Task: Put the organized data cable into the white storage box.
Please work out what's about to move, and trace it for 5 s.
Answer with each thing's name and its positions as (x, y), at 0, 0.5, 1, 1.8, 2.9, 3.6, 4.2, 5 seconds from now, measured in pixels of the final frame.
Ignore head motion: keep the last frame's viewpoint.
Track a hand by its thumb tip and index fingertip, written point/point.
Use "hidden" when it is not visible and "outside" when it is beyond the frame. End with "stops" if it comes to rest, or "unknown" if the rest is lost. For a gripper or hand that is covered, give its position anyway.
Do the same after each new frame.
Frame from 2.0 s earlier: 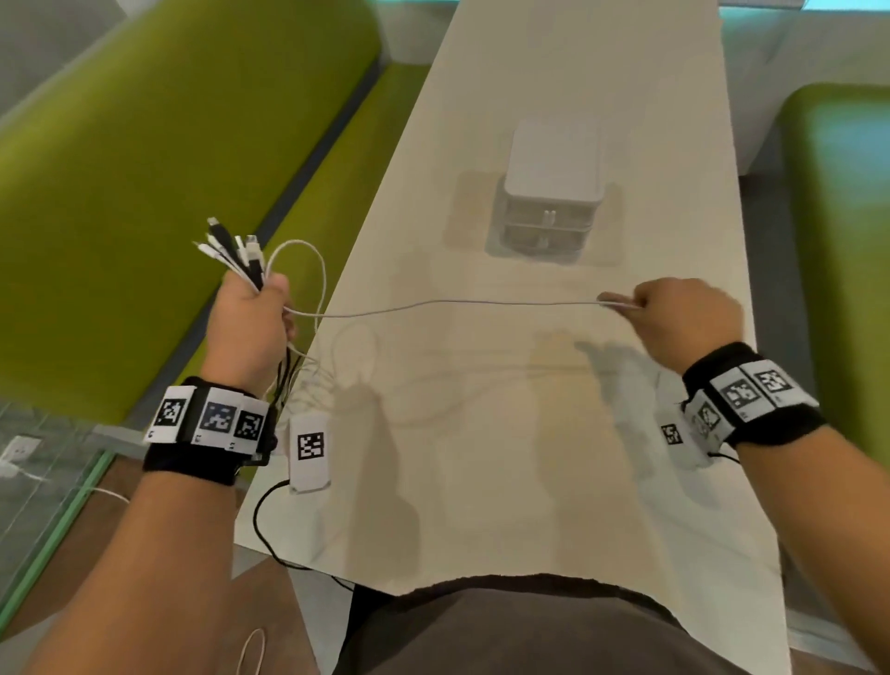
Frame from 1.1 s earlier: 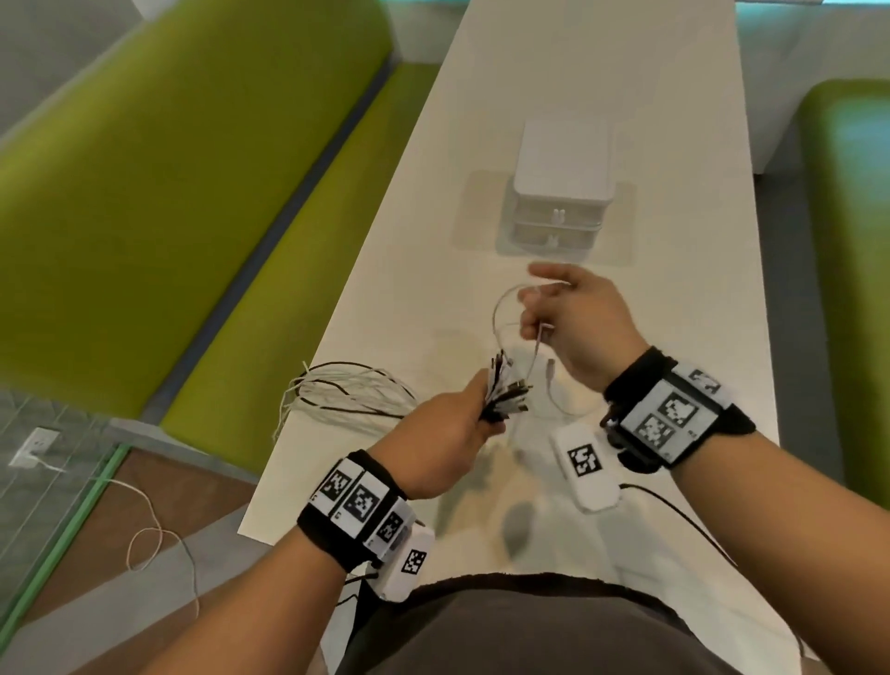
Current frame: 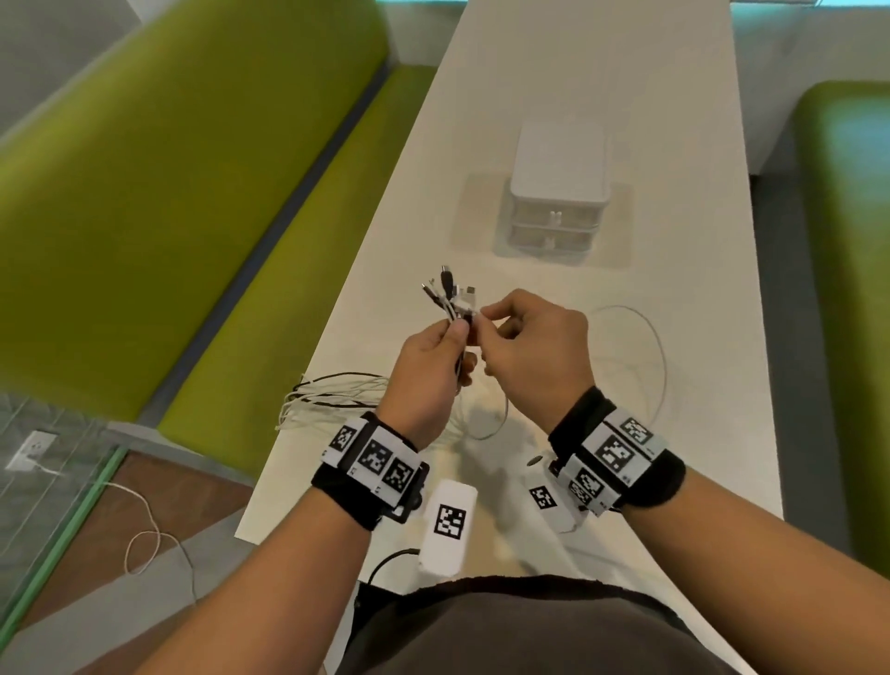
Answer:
bundle of black and white data cables: (456, 327) (438, 305) (405, 323) (446, 346) (510, 316) (474, 338) (478, 339) (499, 353)
left hand: (457, 321)/(486, 335) (431, 268)/(460, 289) (339, 182)/(367, 215) (371, 214)/(372, 235) (447, 282)/(457, 264) (400, 341)/(371, 347) (468, 337)/(449, 340) (517, 395)/(497, 346)
right hand: (479, 314)/(482, 321) (431, 379)/(437, 315) (414, 363)/(461, 389) (533, 351)/(545, 393) (509, 366)/(537, 389) (584, 328)/(589, 357) (464, 365)/(484, 336) (499, 350)/(497, 365)

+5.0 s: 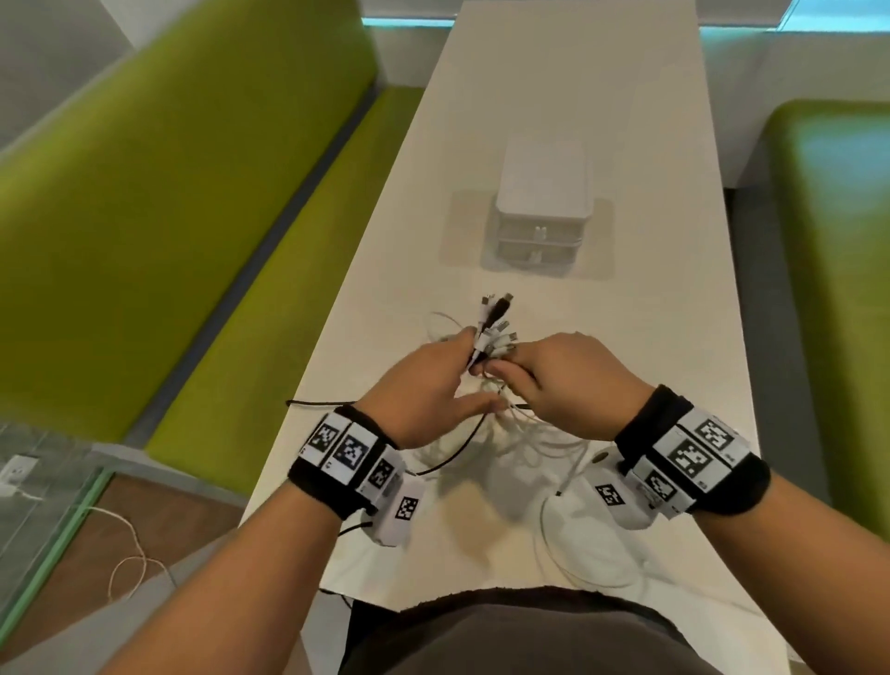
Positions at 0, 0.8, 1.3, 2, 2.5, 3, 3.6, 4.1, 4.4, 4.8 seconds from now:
bundle of black and white data cables: (489, 365) (459, 304) (461, 298) (454, 298) (435, 310) (438, 308) (441, 301) (466, 370) (491, 343) (469, 322)
left hand: (507, 405)/(487, 358) (369, 283)/(353, 254) (340, 293)/(325, 287) (350, 311)/(331, 325) (324, 305)/(308, 308) (333, 311)/(322, 304) (353, 273)/(341, 241) (407, 332)/(389, 328) (489, 355)/(471, 333) (405, 299)/(381, 290)
right hand: (489, 362)/(488, 376) (532, 361)/(525, 352) (608, 299)/(595, 318) (592, 301)/(577, 288) (524, 342)/(548, 352) (617, 314)/(709, 239) (486, 359)/(529, 375) (556, 344)/(571, 367) (502, 348)/(520, 362) (534, 373)/(571, 390)

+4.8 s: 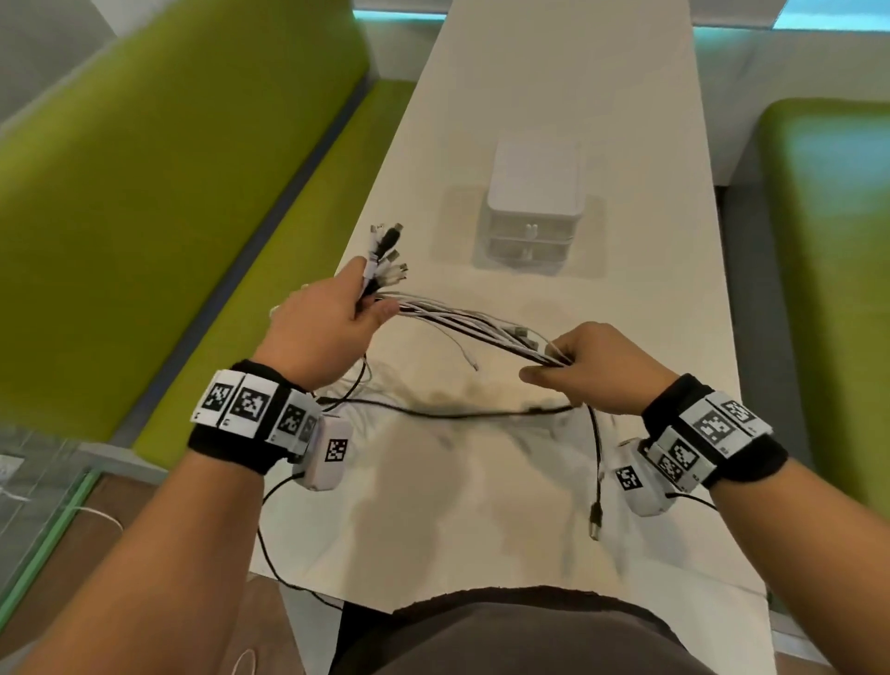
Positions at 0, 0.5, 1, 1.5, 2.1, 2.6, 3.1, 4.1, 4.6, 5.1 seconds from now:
bundle of black and white data cables: (459, 322) (479, 317) (540, 341) (510, 349) (452, 374) (523, 375) (521, 446) (487, 399) (478, 392) (532, 396)
left hand: (393, 298)/(369, 289) (385, 293)/(357, 291) (575, 338)/(545, 337) (405, 292)/(399, 295) (332, 254)/(330, 280) (355, 279)/(372, 301) (504, 348)/(517, 370) (437, 306)/(452, 314) (370, 295)/(373, 320) (419, 327)/(423, 343)
right hand: (524, 372)/(561, 389) (574, 353)/(611, 368) (549, 414)/(562, 337) (615, 392)/(640, 288) (488, 404)/(539, 404) (680, 427)/(715, 386) (471, 305)/(463, 252) (438, 329)/(450, 284) (550, 427)/(609, 429) (649, 442)/(663, 354)

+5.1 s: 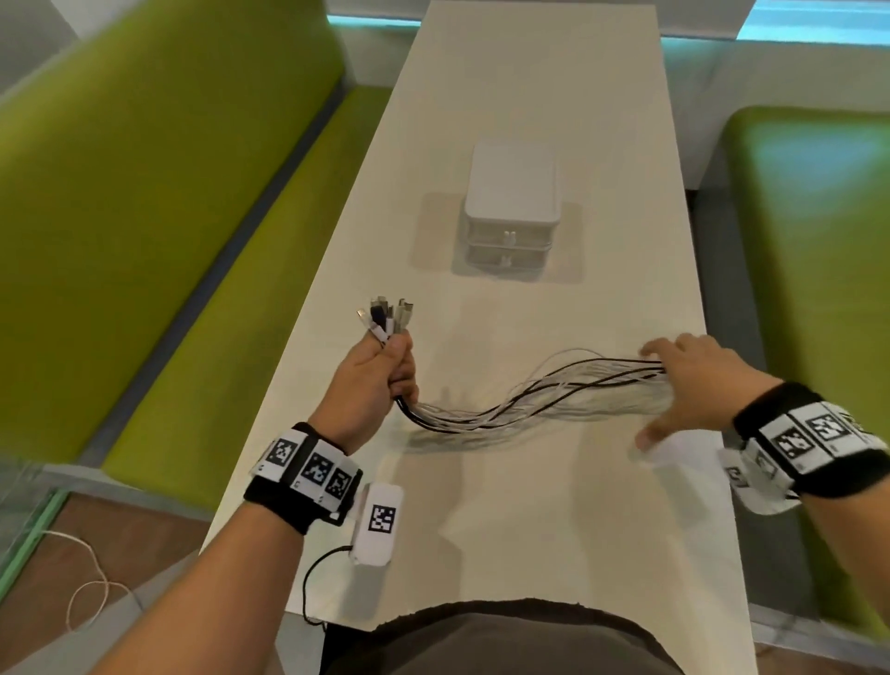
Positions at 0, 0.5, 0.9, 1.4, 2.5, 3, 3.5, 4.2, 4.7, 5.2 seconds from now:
bundle of black and white data cables: (515, 404) (437, 410) (438, 385) (447, 351) (443, 332) (437, 339) (439, 344) (415, 336) (447, 371) (457, 366)
left hand: (399, 337)/(404, 354) (401, 321)/(406, 344) (386, 295)/(387, 315) (447, 318)/(467, 346) (434, 306)/(475, 318) (416, 299)/(473, 322) (393, 281)/(438, 331) (395, 263)/(414, 302) (465, 319)/(469, 356) (489, 408)/(484, 392)
right hand: (630, 446)/(641, 358) (415, 440)/(460, 424) (456, 393)/(479, 397) (462, 341)/(468, 346) (486, 325)/(480, 367) (431, 360)/(436, 378) (424, 376)/(438, 342) (458, 392)/(463, 405) (440, 417)/(449, 414) (446, 365)/(432, 364)

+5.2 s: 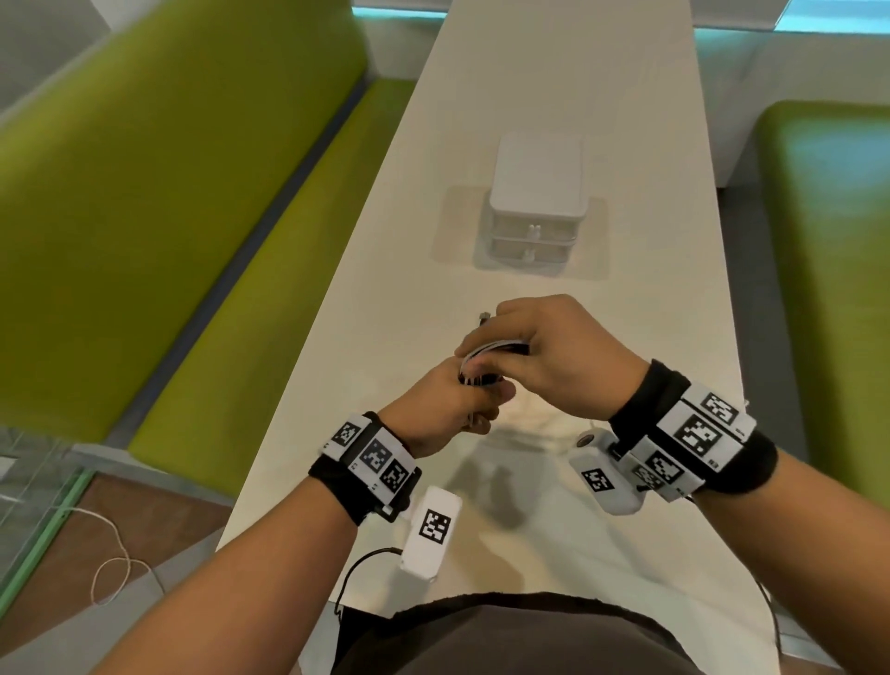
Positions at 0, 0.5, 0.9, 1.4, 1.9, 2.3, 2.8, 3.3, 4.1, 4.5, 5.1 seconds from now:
bundle of black and white data cables: (481, 359) (464, 350) (463, 344) (458, 347) (439, 334) (456, 337) (461, 340) (423, 322) (470, 364) (485, 407) (457, 379)
left hand: (511, 402)/(507, 386) (470, 315)/(497, 346) (456, 313)/(490, 323) (450, 312)/(488, 319) (444, 296)/(464, 315) (465, 305)/(488, 313) (468, 294)/(499, 317) (426, 278)/(451, 304) (506, 318)/(495, 357) (448, 347)/(527, 411) (474, 363)/(494, 389)
right hand: (471, 357)/(457, 356) (482, 310)/(495, 311) (499, 323)/(512, 322) (490, 344)/(476, 328) (470, 350)/(501, 337) (449, 382)/(449, 313) (454, 388)/(471, 327) (461, 379)/(484, 357) (469, 422)/(463, 411) (486, 381)/(477, 356) (516, 334)/(518, 323)

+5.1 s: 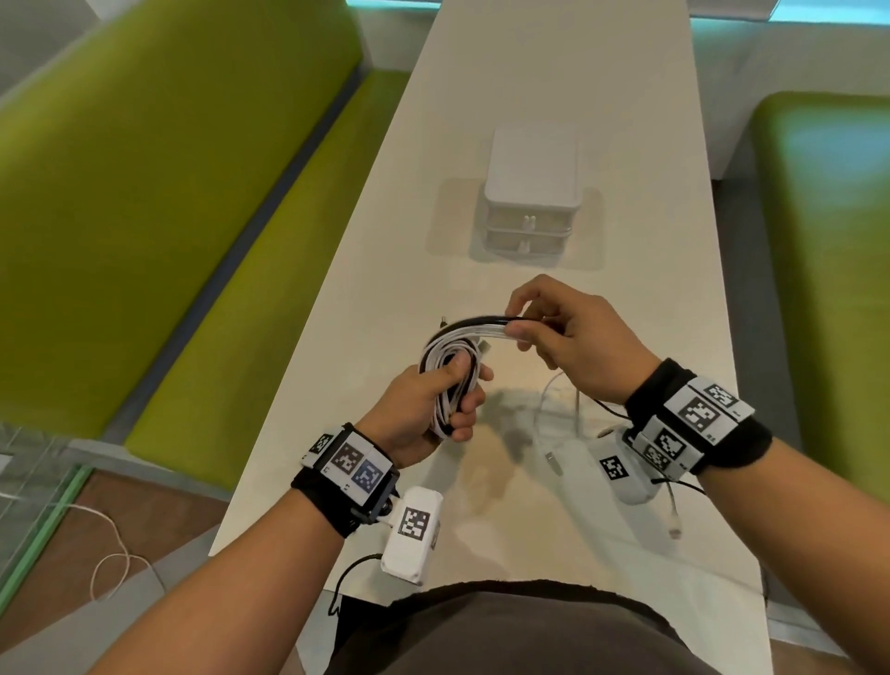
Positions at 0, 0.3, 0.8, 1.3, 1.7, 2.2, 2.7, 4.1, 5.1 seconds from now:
bundle of black and white data cables: (452, 369) (455, 361) (462, 348) (458, 349) (481, 362) (462, 338) (399, 280) (488, 387) (463, 345)
left hand: (469, 353)/(490, 378) (461, 329)/(500, 339) (458, 317)/(497, 317) (466, 314)/(508, 326) (517, 371)/(509, 359) (505, 364)/(504, 323) (436, 271)/(428, 275) (515, 374)/(535, 388) (477, 321)/(506, 327)
right hand: (511, 323)/(512, 312) (506, 326)/(508, 321) (492, 314)/(501, 316) (492, 341)/(484, 332) (515, 302)/(513, 293) (475, 310)/(477, 256) (465, 391)/(480, 384) (489, 320)/(483, 303) (505, 341)/(494, 320)

